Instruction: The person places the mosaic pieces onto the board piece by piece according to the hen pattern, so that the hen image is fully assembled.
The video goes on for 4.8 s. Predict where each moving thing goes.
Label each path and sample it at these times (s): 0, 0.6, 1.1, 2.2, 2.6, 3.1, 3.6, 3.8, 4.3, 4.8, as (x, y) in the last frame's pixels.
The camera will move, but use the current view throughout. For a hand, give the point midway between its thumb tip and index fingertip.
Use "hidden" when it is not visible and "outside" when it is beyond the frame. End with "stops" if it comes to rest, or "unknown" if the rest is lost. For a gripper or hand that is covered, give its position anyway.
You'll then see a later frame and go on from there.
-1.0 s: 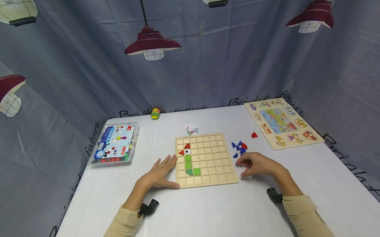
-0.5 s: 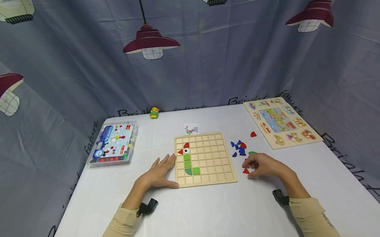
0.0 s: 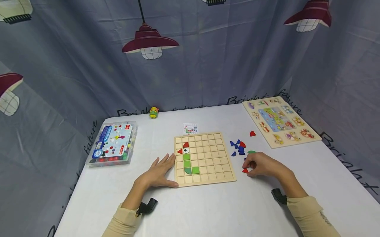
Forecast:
red triangle mosaic piece: (245, 171) (244, 171) (237, 167) (203, 174) (197, 178) stops
right hand: (250, 174) (249, 173) (241, 169) (208, 176) (202, 180) (201, 182) (201, 183) (201, 183) (201, 183) (207, 177)

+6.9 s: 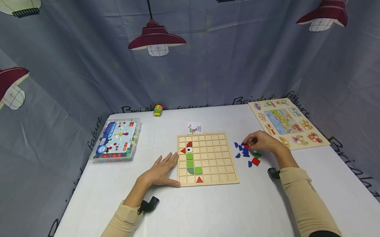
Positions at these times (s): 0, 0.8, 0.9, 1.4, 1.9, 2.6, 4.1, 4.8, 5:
red quarter-circle mosaic piece: (247, 146) (249, 147) (249, 147) (250, 147) (250, 148) (248, 148) (225, 156) (247, 146) (249, 147)
right hand: (251, 148) (252, 149) (253, 149) (252, 149) (253, 149) (251, 150) (227, 159) (249, 149) (252, 150)

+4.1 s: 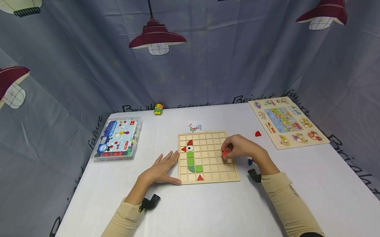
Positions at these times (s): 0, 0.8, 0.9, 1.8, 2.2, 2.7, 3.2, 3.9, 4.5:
red quarter-circle mosaic piece: (225, 154) (247, 144) (250, 145) stops
right hand: (228, 157) (249, 148) (252, 148) (257, 153) (259, 151) (260, 156) (264, 158) stops

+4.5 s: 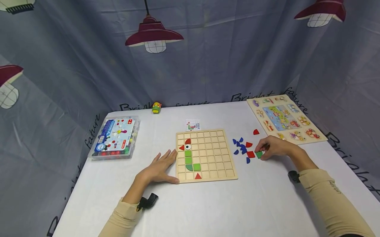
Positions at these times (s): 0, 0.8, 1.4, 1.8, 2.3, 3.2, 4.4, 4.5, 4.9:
green quarter-circle mosaic piece: (259, 155) (247, 151) (229, 153) (220, 157) (209, 166) (204, 167) stops
right hand: (262, 157) (250, 153) (232, 155) (223, 160) (213, 168) (208, 169) (214, 163) (217, 162) (231, 157)

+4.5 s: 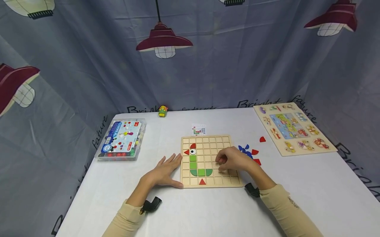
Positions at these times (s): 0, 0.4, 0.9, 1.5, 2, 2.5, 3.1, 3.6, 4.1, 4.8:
red quarter-circle mosaic piece: (255, 152) (255, 152) (254, 152) (254, 151) (255, 152) (254, 154) (253, 151) (248, 151) (234, 152) (213, 159)
right hand: (222, 168) (236, 164) (256, 155) (256, 154) (257, 154) (257, 155) (256, 154) (251, 153) (237, 155) (216, 163)

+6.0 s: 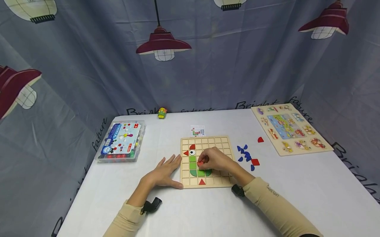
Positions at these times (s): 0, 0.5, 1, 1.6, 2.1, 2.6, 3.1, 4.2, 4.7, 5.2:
right hand: (203, 167) (203, 167) (203, 167) (204, 166) (212, 163) (230, 162) (251, 163) (259, 165) (259, 164) (255, 162)

